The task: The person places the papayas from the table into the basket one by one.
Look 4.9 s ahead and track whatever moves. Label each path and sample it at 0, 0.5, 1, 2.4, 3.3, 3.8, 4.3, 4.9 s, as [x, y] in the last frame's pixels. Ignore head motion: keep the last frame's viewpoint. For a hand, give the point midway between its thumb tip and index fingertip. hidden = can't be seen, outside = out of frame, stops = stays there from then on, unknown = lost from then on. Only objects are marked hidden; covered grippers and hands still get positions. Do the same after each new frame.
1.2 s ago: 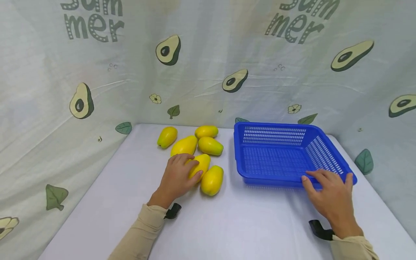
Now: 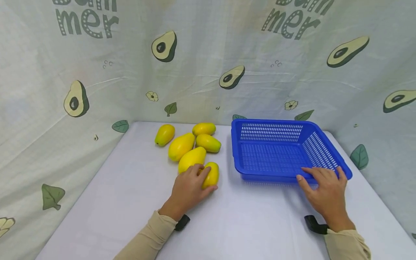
small yellow papaya: [209, 176] [212, 175] [215, 163] [253, 133] [274, 143] [307, 168] stops
left hand: [214, 181] [214, 180] [213, 165] [250, 134] [272, 142] [277, 141] [265, 141] [239, 148]

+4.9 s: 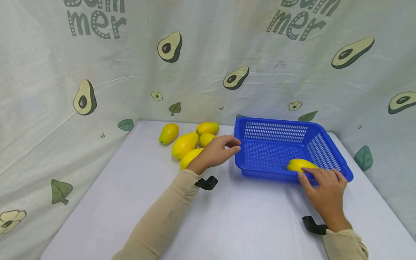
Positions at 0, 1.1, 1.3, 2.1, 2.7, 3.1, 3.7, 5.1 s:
large yellow papaya: [192, 158] [192, 158] [192, 158] [198, 162] [201, 160] [204, 161] [208, 154] [237, 139]
left hand: [242, 147] [204, 154] [198, 153] [192, 158] [196, 161] [199, 162] [201, 152] [229, 133]

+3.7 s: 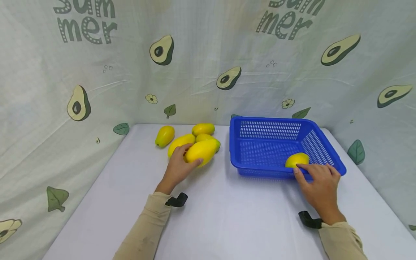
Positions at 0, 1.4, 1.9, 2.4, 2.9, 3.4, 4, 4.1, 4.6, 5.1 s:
large yellow papaya: [202, 152] [227, 136] [236, 133] [245, 132] [251, 130] [256, 130] [256, 156] stops
left hand: [197, 153] [223, 133] [232, 128] [240, 126] [248, 124] [252, 124] [252, 124] [250, 125] [238, 128] [229, 131]

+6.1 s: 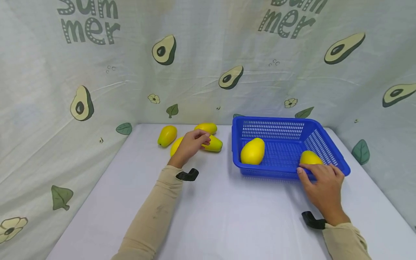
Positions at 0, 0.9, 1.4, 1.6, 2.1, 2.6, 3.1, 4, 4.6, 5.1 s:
large yellow papaya: [178, 147] [178, 147] [178, 147] [178, 147] [178, 147] [186, 146] [186, 146] [183, 144] stops
left hand: [210, 136] [183, 136] [171, 137] [171, 139] [174, 142] [177, 145] [178, 148] [173, 146] [173, 144] [173, 142]

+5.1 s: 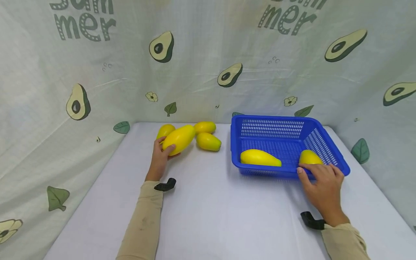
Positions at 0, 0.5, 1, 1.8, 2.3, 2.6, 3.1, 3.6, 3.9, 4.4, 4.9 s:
large yellow papaya: [179, 140] [183, 139] [187, 137] [197, 130] [203, 128] [210, 125] [222, 123] [232, 126] [237, 126] [246, 130] [253, 129]
left hand: [170, 141] [175, 139] [181, 135] [191, 128] [198, 126] [204, 123] [217, 121] [228, 122] [233, 122] [243, 125] [251, 123]

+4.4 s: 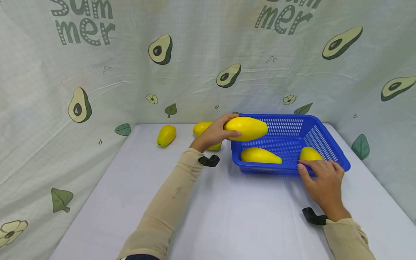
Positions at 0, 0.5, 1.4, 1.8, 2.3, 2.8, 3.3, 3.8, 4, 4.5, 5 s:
large yellow papaya: [246, 129] [253, 127] [262, 122] [264, 120] [269, 129] [292, 139] stops
left hand: [243, 123] [251, 121] [260, 116] [263, 113] [268, 115] [265, 117] [255, 121] [246, 123] [244, 125] [234, 128] [219, 132]

